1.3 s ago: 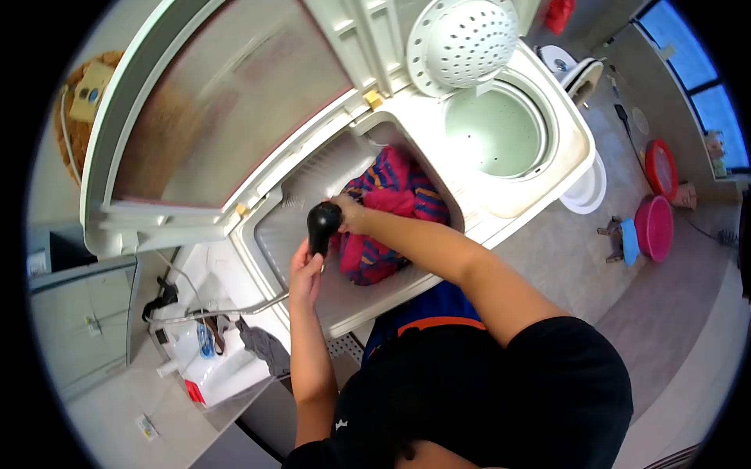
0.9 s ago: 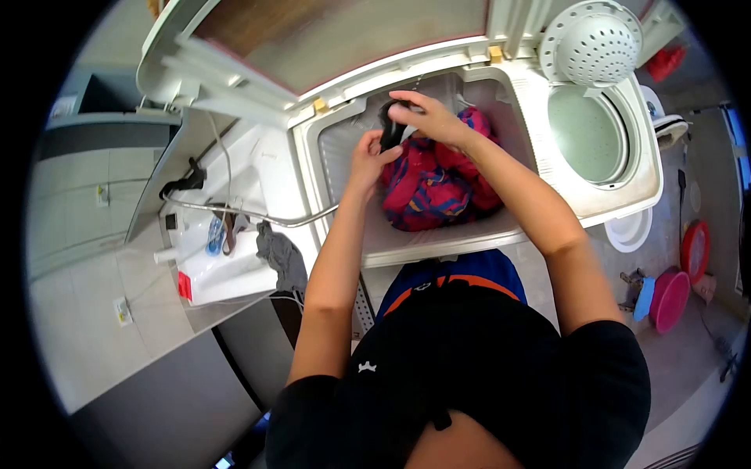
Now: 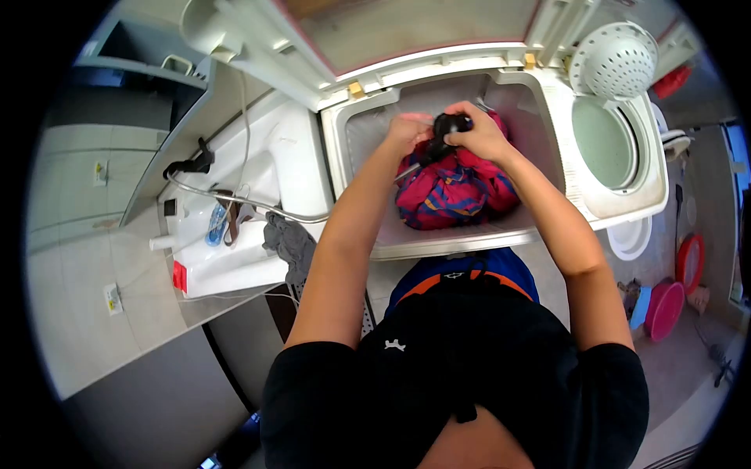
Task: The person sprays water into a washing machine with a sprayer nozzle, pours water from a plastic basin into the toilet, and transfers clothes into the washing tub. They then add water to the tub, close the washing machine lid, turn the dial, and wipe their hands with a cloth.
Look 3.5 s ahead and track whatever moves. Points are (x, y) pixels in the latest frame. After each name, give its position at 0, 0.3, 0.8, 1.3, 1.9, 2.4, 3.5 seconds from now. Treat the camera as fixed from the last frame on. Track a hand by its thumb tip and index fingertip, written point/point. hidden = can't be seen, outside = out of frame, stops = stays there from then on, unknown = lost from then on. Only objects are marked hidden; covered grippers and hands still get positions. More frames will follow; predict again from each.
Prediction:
black sprayer nozzle with metal hose: (446, 131) (441, 169) hidden hidden (372, 215) hidden hidden
pink washing machine lid with window: (399, 28) (399, 28) (399, 28) (399, 28) (366, 120) (457, 162) (235, 252)
gray cloth: (290, 244) (290, 244) (290, 244) (290, 244) (290, 244) (290, 244) (399, 216)
left hand: (428, 121)/(431, 117) (432, 166)/(427, 159) (419, 202)/(417, 194) (400, 183)/(398, 162) (290, 216)/(274, 205) (303, 252)/(293, 247) (274, 302)/(298, 231)
right hand: (449, 142)/(446, 113) (450, 164)/(443, 147) (445, 159)/(440, 155) (432, 44)/(421, 17) (544, 135)/(555, 48) (491, 255)/(479, 220) (389, 230)/(369, 195)

